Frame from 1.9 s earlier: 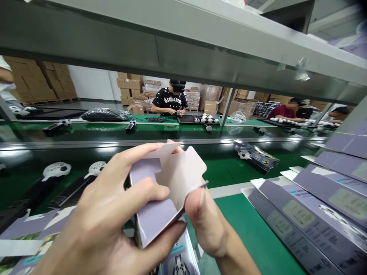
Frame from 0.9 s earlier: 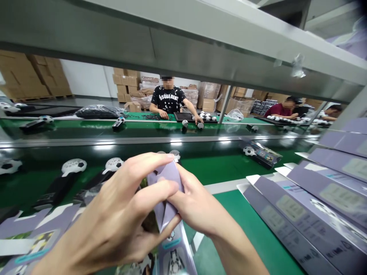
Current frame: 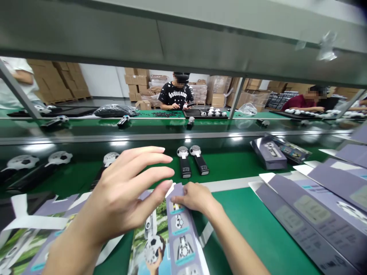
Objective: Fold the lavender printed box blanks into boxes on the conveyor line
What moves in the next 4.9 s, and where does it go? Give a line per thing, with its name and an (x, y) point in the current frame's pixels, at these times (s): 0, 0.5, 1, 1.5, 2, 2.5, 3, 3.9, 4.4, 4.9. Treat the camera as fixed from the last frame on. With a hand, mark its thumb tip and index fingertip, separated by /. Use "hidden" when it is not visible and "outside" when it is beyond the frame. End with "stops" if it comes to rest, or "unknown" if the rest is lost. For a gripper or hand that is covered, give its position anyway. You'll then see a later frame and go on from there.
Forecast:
lavender printed box: (165, 233) (155, 162) (174, 178) (166, 186) (190, 138) (264, 154) stops
lavender printed box: hidden (169, 250) (169, 250) (169, 250) (169, 250) (164, 237) (168, 227) (181, 175) (165, 187) (194, 136)
left hand: (162, 178)/(170, 177) (182, 168)/(124, 114) (189, 206)/(178, 163) (171, 201)/(163, 174) (176, 196)/(184, 163) (160, 195)/(150, 186) (165, 178)/(155, 164) (195, 201)/(173, 159) (179, 207)/(173, 179) (173, 182)/(169, 151)

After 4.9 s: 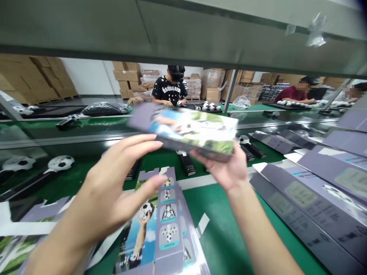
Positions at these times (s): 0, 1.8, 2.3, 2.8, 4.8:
lavender printed box: (186, 131) (310, 139) stops
lavender printed box: (154, 222) (157, 175) (156, 186) (171, 140) (286, 138)
lavender printed box: hidden (186, 232) (186, 232) (186, 232) (153, 187)
left hand: (163, 179)/(159, 148) (165, 201)/(159, 164) unknown

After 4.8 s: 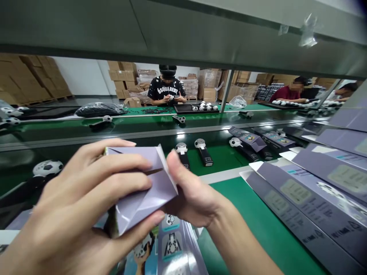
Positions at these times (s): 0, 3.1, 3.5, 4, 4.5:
lavender printed box: (143, 189) (257, 139) stops
lavender printed box: (158, 248) (181, 129) (235, 139) stops
lavender printed box: hidden (160, 236) (160, 236) (154, 209) (166, 174)
left hand: (159, 198)/(147, 179) (149, 185)/(147, 146) (143, 191)/(134, 182) (146, 163)/(124, 144) (179, 196)/(169, 147)
right hand: (166, 143)/(123, 165) (219, 139)/(206, 133) (215, 144)/(206, 151) (161, 154)/(164, 154) (196, 151)/(162, 127)

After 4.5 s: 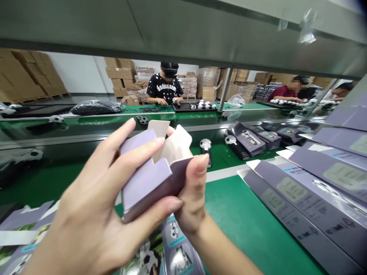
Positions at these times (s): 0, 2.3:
lavender printed box: (161, 252) (166, 166)
left hand: (173, 196)/(163, 146) (170, 184)/(151, 125)
right hand: (190, 150)/(156, 125) (181, 159)/(159, 124)

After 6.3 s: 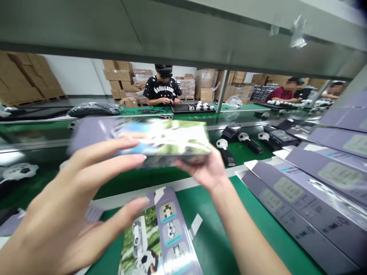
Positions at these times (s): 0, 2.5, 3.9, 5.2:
lavender printed box: (146, 141) (286, 135) stops
lavender printed box: (156, 238) (155, 155) (264, 144) (264, 144)
lavender printed box: hidden (160, 237) (163, 172) (180, 139)
right hand: (199, 141)/(187, 137) (195, 139)/(182, 139) (180, 153)/(156, 125) (208, 145)/(191, 141)

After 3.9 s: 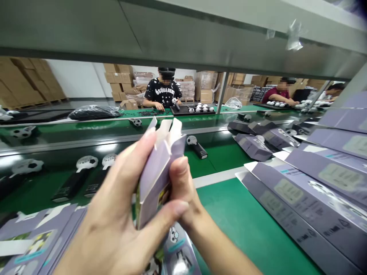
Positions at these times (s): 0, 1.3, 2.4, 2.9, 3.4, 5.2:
lavender printed box: (159, 176) (179, 141) (200, 151) stops
lavender printed box: (172, 254) (172, 254) (157, 176) (137, 190) (111, 202) (197, 153)
left hand: (174, 205)/(138, 139) (144, 191)/(142, 168) (185, 211)/(112, 124) (153, 207)/(123, 141) (125, 247)/(96, 152) (156, 182)/(102, 119)
right hand: (176, 157)/(154, 128) (207, 147)/(191, 143) unknown

